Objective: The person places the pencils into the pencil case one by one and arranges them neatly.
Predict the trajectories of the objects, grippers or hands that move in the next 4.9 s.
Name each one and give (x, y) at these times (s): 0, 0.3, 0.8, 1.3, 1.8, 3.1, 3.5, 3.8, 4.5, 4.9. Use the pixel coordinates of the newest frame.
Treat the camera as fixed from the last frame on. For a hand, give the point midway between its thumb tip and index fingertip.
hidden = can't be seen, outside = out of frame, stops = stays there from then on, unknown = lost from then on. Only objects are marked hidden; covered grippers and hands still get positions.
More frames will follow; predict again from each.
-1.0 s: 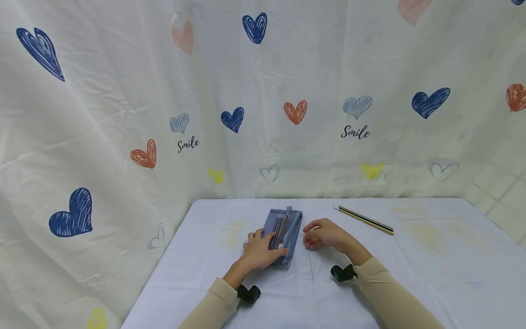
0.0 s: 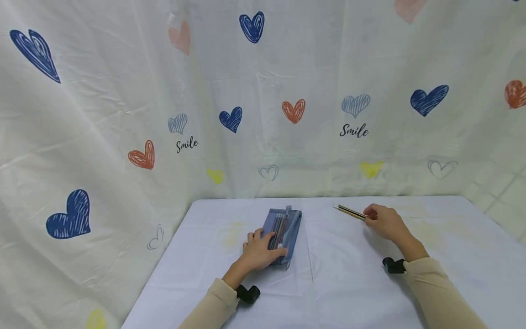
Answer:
yellow pencil: (362, 220) (363, 220) (361, 222) (358, 226) (357, 227) (345, 223) (345, 220) (343, 224) (329, 234) (320, 242)
right hand: (373, 219) (377, 221) (376, 226) (373, 231) (370, 232) (353, 228) (352, 224) (348, 222) (334, 233) (326, 238)

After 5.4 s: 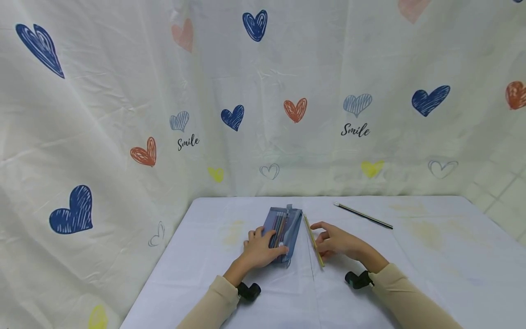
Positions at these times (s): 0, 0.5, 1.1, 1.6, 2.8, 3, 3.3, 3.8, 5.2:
yellow pencil: (314, 242) (307, 244) (295, 243) (290, 244) hidden hidden hidden hidden hidden
right hand: (319, 239) (312, 240) (302, 235) (299, 234) (308, 233) (317, 228) (331, 222) (355, 216) (371, 224)

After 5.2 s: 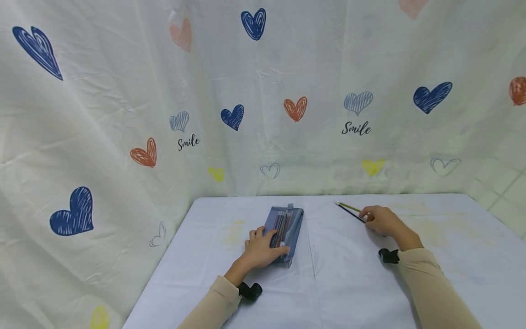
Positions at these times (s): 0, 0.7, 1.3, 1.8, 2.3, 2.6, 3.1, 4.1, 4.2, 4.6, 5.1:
dark blue pencil: (360, 219) (359, 222) (355, 222) (351, 219) (348, 217) (346, 217) (339, 221) (315, 237) (314, 238) (306, 241) (295, 242)
right hand: (373, 223) (371, 226) (364, 225) (360, 223) (356, 220) (354, 219) (346, 221) (322, 238) (320, 238) (311, 236) (301, 234)

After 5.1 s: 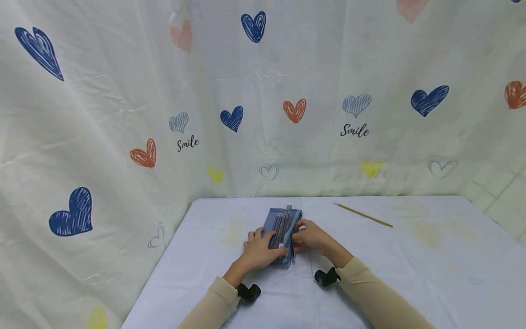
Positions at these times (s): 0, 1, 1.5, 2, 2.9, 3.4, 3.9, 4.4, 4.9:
right hand: (300, 236) (296, 239) (304, 233) (336, 218) (377, 211) (382, 216) (374, 222) stops

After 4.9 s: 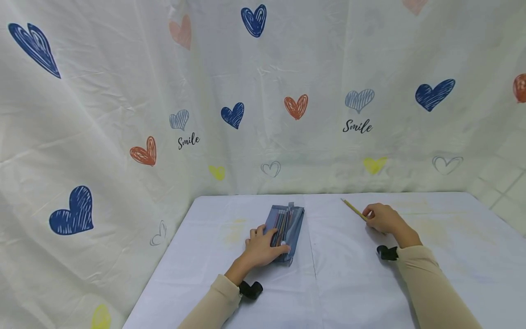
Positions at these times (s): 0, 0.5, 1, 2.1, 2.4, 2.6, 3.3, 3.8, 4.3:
yellow pencil: (362, 217) (361, 217) (354, 218) (337, 223) (328, 229) (325, 233) (313, 236) (304, 238) (295, 240)
right hand: (375, 221) (371, 221) (364, 221) (345, 227) (337, 233) (335, 238) (320, 238) (309, 237) (301, 235)

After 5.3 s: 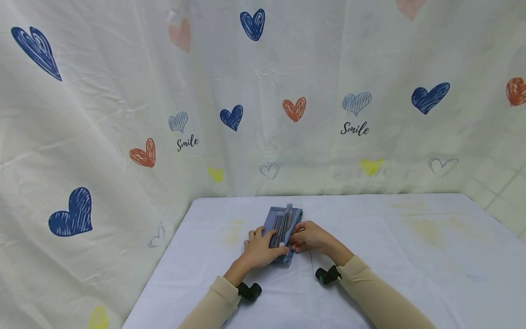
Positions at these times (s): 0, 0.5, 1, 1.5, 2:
left hand: (289, 240) (289, 240) (291, 240) (295, 237) (299, 247)
right hand: (297, 239) (305, 234) (315, 228) (325, 218) (341, 209)

